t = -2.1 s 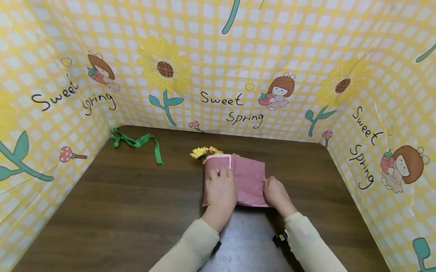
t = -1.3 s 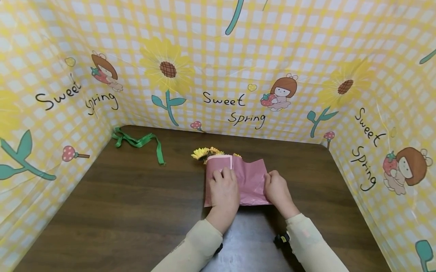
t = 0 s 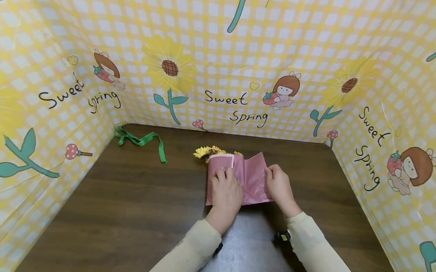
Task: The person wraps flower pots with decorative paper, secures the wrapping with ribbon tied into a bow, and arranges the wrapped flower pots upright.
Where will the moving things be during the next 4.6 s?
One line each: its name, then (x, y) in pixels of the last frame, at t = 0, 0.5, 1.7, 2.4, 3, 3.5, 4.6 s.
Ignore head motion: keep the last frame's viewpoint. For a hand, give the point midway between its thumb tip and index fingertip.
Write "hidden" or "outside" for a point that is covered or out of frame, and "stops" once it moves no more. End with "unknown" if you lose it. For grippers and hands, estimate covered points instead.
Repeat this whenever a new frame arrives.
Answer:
left hand: (227, 178) (228, 176) (222, 165) (225, 176) stops
right hand: (259, 169) (261, 174) (261, 174) (259, 169) (254, 166) (250, 164) (236, 164)

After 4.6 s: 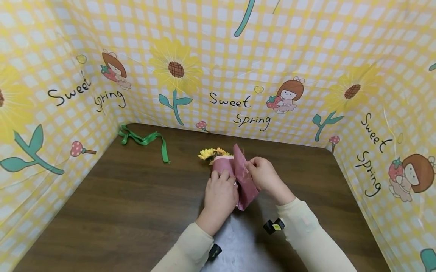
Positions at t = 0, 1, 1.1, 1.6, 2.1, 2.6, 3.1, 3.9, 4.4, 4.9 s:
left hand: (228, 181) (227, 181) (227, 181) (228, 181) (227, 181) (228, 177) (226, 169) (226, 180) (226, 183) (228, 184)
right hand: (239, 165) (262, 177) (263, 179) (263, 179) (261, 180) (261, 178) (261, 173) (256, 162) (249, 156) (249, 161)

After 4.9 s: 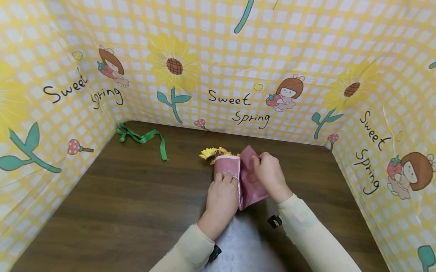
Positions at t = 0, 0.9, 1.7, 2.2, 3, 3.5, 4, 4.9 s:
pink wrapping paper: (241, 178) (230, 169) (233, 183) (230, 189) (224, 185) stops
left hand: (227, 182) (228, 183) (223, 181) (217, 178) (212, 153) (211, 156) (215, 162) (221, 176)
right hand: (248, 159) (229, 148) (223, 154) (222, 154) (219, 160) (221, 167) (217, 171) (219, 181)

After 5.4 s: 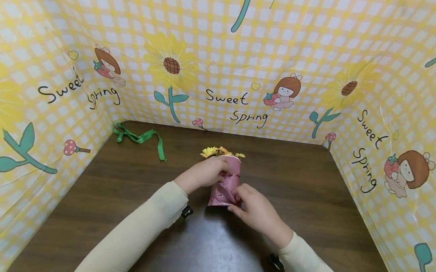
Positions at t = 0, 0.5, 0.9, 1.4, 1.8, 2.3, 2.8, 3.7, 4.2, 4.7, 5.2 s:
left hand: (220, 176) (221, 175) (221, 174) (220, 175) (217, 179) (218, 179) (219, 179) (223, 178) (223, 176) (221, 179) (226, 189)
right hand: (224, 202) (231, 202) (230, 203) (238, 199) (245, 204) (243, 203) (233, 204) (225, 202) (240, 199) (241, 198) (238, 196)

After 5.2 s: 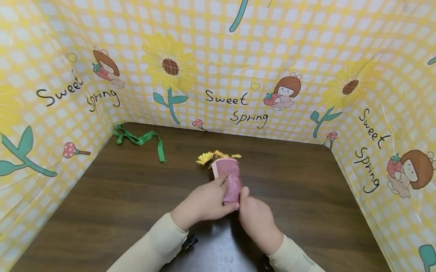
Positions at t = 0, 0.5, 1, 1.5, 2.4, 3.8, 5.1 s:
yellow flower bunch: (217, 156) (220, 155) stops
left hand: (226, 190) (225, 199) (217, 194) (205, 204) (229, 208) (211, 207) (160, 161)
right hand: (238, 197) (230, 189) (221, 181) stops

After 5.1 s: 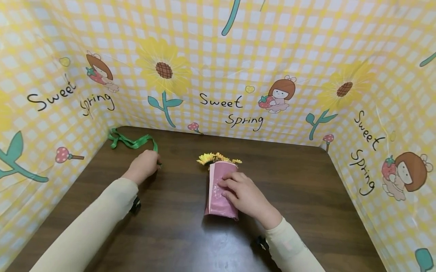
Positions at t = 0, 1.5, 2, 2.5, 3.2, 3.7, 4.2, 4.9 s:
yellow flower bunch: (217, 158) (219, 158) (235, 161) (218, 158) stops
green ribbon: (136, 143) (158, 142) (174, 146) (174, 146) (174, 146) (174, 146) (175, 147) (197, 153)
left hand: (154, 165) (220, 131) (235, 149) (217, 195) (220, 194) stops
right hand: (213, 187) (213, 187) (213, 187) (215, 187) (218, 185) (237, 157) (242, 157) (267, 146)

